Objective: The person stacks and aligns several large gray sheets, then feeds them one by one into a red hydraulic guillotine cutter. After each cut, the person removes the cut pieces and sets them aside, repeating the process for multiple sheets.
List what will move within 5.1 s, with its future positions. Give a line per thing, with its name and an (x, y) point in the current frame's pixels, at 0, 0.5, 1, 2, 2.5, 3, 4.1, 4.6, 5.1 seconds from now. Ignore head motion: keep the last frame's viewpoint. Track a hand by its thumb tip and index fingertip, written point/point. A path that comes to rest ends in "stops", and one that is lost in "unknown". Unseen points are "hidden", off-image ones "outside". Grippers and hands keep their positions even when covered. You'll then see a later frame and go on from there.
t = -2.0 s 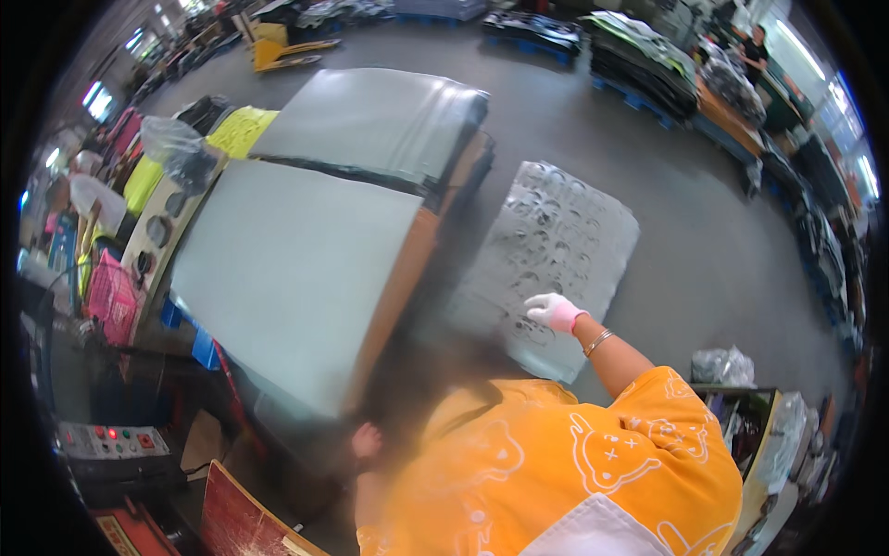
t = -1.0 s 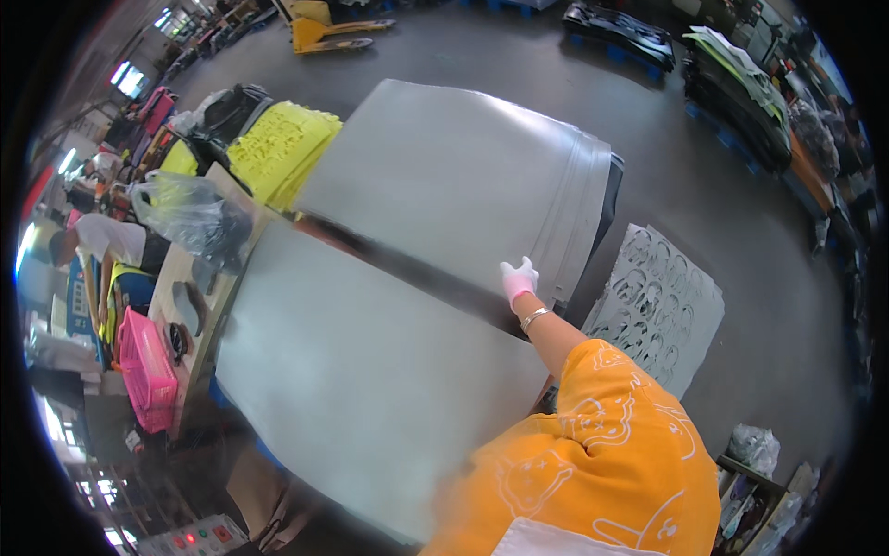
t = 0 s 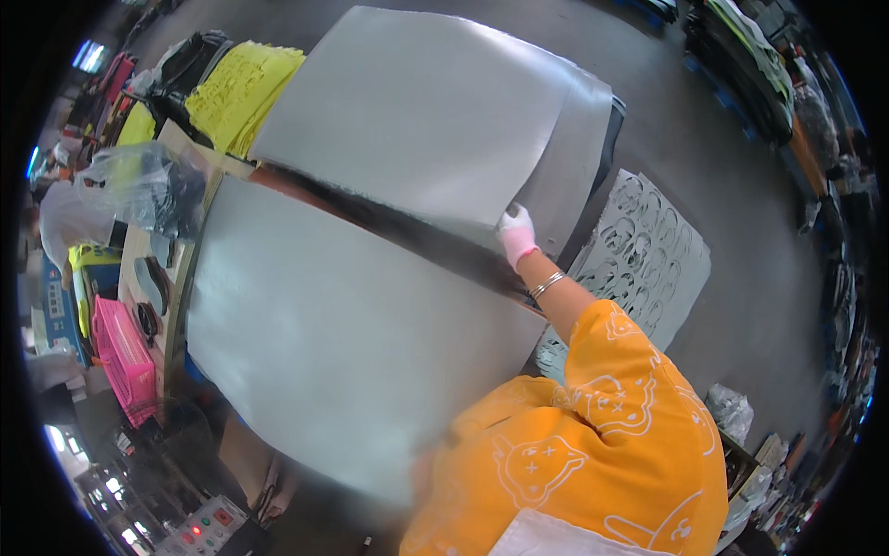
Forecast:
large gray sheet: (414, 122) (417, 111) (418, 109) (420, 114) (424, 110) (425, 110) (413, 111) (412, 102) (425, 111)
bunch of gray sheets: (572, 167) (572, 167) (572, 167) (572, 167) (572, 167) (572, 167) (541, 148) (537, 142) (551, 157)
left hand: (427, 443)/(428, 440) (368, 410)/(370, 404) (401, 438)/(403, 434) (406, 445)/(407, 445) (399, 443)/(395, 442) (402, 442)/(403, 442) (412, 442)/(412, 442) (377, 430)/(378, 423) (474, 286)/(473, 279)
right hand: (501, 212)/(510, 203) (470, 198)/(503, 206) (462, 208)/(491, 221) (489, 206)/(507, 212) (488, 221)/(495, 211) (492, 214)/(509, 197) (499, 198)/(502, 205) (497, 191)/(492, 188) (501, 208)/(524, 201)

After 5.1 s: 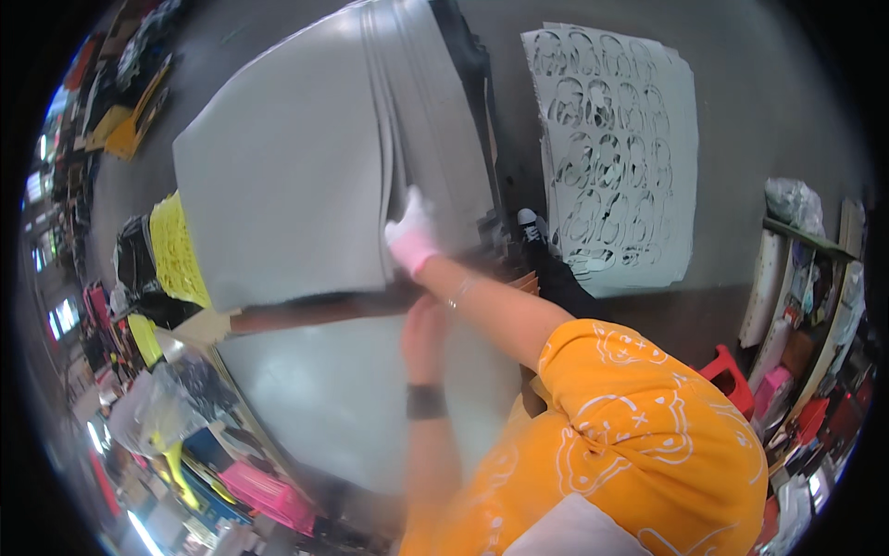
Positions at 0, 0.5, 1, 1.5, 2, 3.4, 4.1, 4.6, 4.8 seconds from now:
large gray sheet: (285, 174) (288, 132) (296, 125) (308, 124) (318, 118) (313, 119) (304, 131) (316, 131) (320, 127)
bunch of gray sheets: (389, 139) (371, 112) (381, 109) (396, 109) (412, 104) (402, 110) (397, 126) (412, 121) (412, 119)
left hand: (425, 311)/(425, 298) (392, 262)/(405, 262) (329, 253)/(342, 245) (355, 295)/(370, 282) (402, 256)/(420, 264) (387, 257)/(400, 251) (358, 253)/(365, 241) (369, 263)/(384, 245) (393, 279)/(404, 267)
right hand: (394, 222)/(415, 189) (320, 284)/(335, 229) (432, 247)/(450, 206) (374, 264)/(379, 255) (369, 287)/(379, 247) (379, 269)/(380, 252) (455, 240)/(458, 207) (434, 243)/(441, 233) (401, 244)/(406, 236)

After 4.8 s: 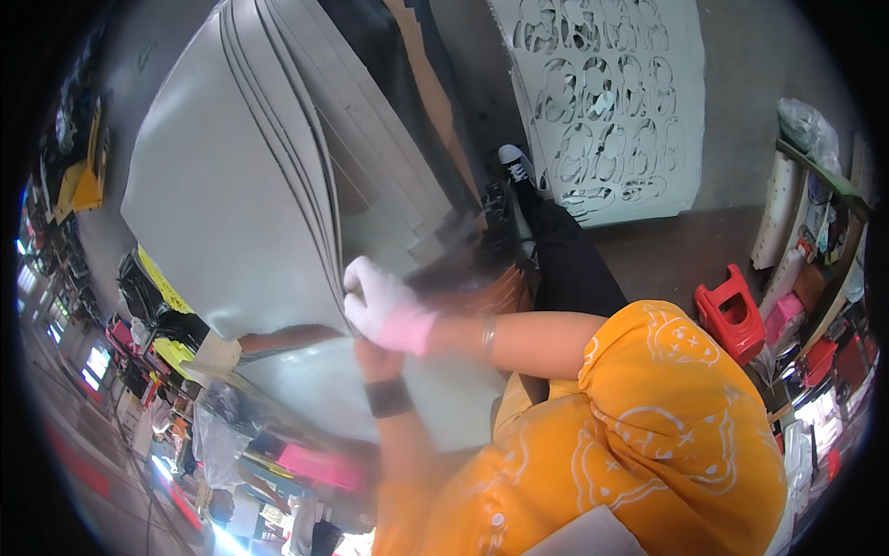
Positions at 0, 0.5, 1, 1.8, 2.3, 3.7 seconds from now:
bunch of gray sheets: (306, 167) (306, 167) (297, 169) (304, 164) (307, 160) (286, 148)
left hand: (360, 311)/(369, 289) (339, 317)/(351, 295) (372, 302)/(382, 283) (331, 299)/(330, 274) (345, 305)/(361, 273) (317, 320)/(327, 297)
right hand: (351, 297)/(354, 283) (383, 310)/(370, 279) (348, 313)/(345, 294) (386, 322)/(356, 308) (356, 271)/(354, 244) (321, 316)/(331, 250)

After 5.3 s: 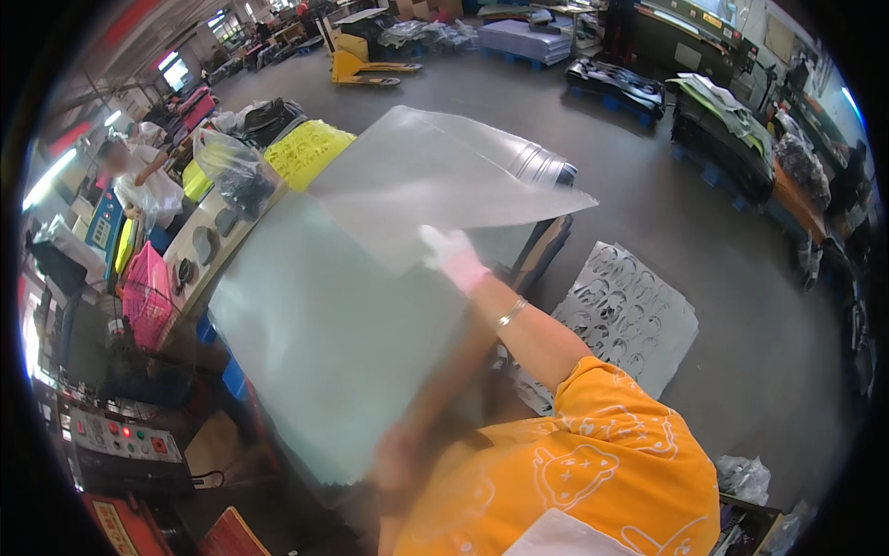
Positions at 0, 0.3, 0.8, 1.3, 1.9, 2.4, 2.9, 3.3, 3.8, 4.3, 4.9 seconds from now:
large gray sheet: (438, 181) (437, 220) (431, 204) (376, 43) (436, 179) (443, 145) (448, 145) (443, 144) (449, 165) (453, 149) (443, 155)
bunch of gray sheets: (545, 167) (545, 167) (545, 167) (545, 167) (545, 167) (545, 167) (545, 167) (545, 167) (545, 167) (449, 195) (422, 205)
left hand: (392, 432)/(396, 424) (393, 396)/(402, 388) (416, 278)/(413, 273) (241, 79)/(248, 72) (400, 279)/(379, 266) (436, 197)/(422, 175) (435, 194)/(450, 186) (427, 202)/(434, 183) (439, 270)/(442, 253) (427, 237)/(430, 242) (401, 193)/(412, 193)
right hand: (424, 223)/(424, 244) (446, 290)/(438, 297) (546, 267)/(532, 264) (461, 9)/(458, 4) (486, 209)/(487, 219) (461, 189)/(472, 194) (448, 223)/(458, 235) (440, 231)/(463, 238) (430, 212)/(435, 213) (410, 183)/(428, 191) (451, 259)/(464, 270)

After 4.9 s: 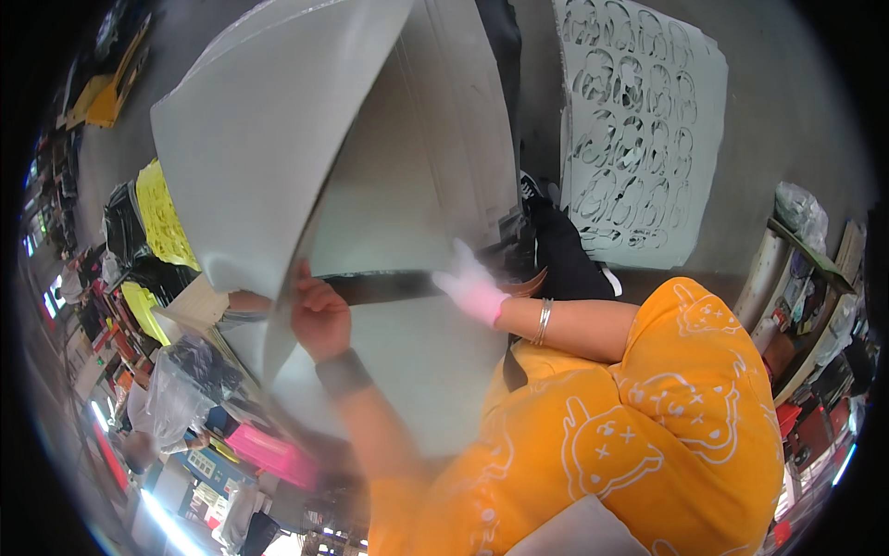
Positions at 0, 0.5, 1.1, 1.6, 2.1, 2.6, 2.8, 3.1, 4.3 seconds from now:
large gray sheet: (257, 153) (257, 150) (249, 150) (253, 146) (252, 135) (265, 134) (268, 132) (272, 131) (277, 127)
bunch of gray sheets: (317, 208) (332, 220) (328, 155) (338, 152) (319, 154) (351, 171) (370, 157) (372, 157) (377, 145)
left hand: (298, 286)/(302, 257) (326, 304)/(341, 281) (392, 268)/(402, 267) (377, 263)/(389, 258) (295, 295)/(294, 256) (327, 295)/(328, 268) (383, 268)/(395, 258) (379, 255)/(391, 240) (422, 288)/(412, 270)
right hand: (437, 275)/(455, 245) (321, 305)/(326, 312) (322, 330)/(318, 325) (328, 329)/(323, 324) (424, 246)/(439, 213) (340, 240)/(344, 246) (345, 252)/(345, 244) (347, 260)/(348, 225) (350, 267)/(353, 229)

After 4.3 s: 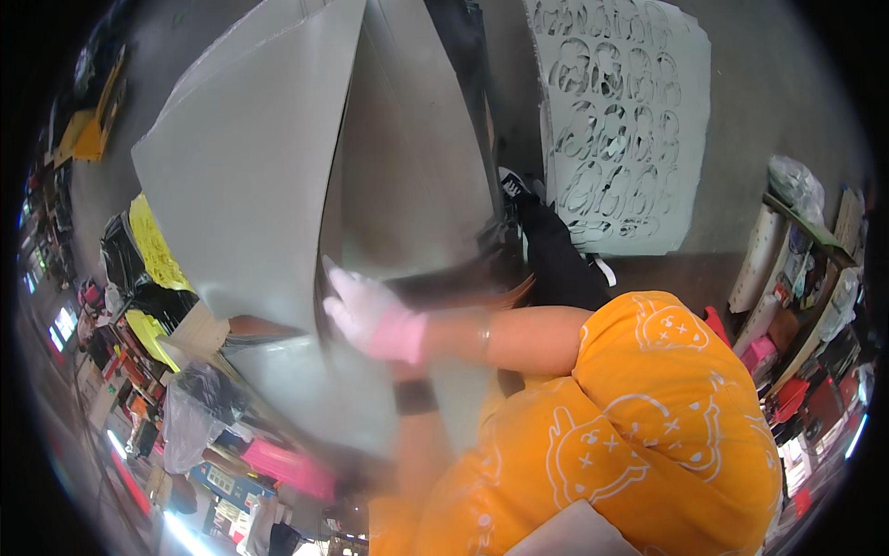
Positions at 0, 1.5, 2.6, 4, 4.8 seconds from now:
large gray sheet: (243, 174) (254, 176) (258, 176) (268, 170) (267, 166)
bunch of gray sheets: (331, 195) (345, 185) (354, 190) (360, 174) (357, 175)
left hand: (409, 304)/(398, 286) (379, 285)/(402, 264) (331, 281)/(335, 269) (387, 280)/(401, 264) (328, 302)/(333, 278)
right hand: (330, 301)/(330, 262) (350, 289)/(352, 248) (394, 331)/(372, 287) (343, 287)/(357, 272) (359, 323)/(356, 264)

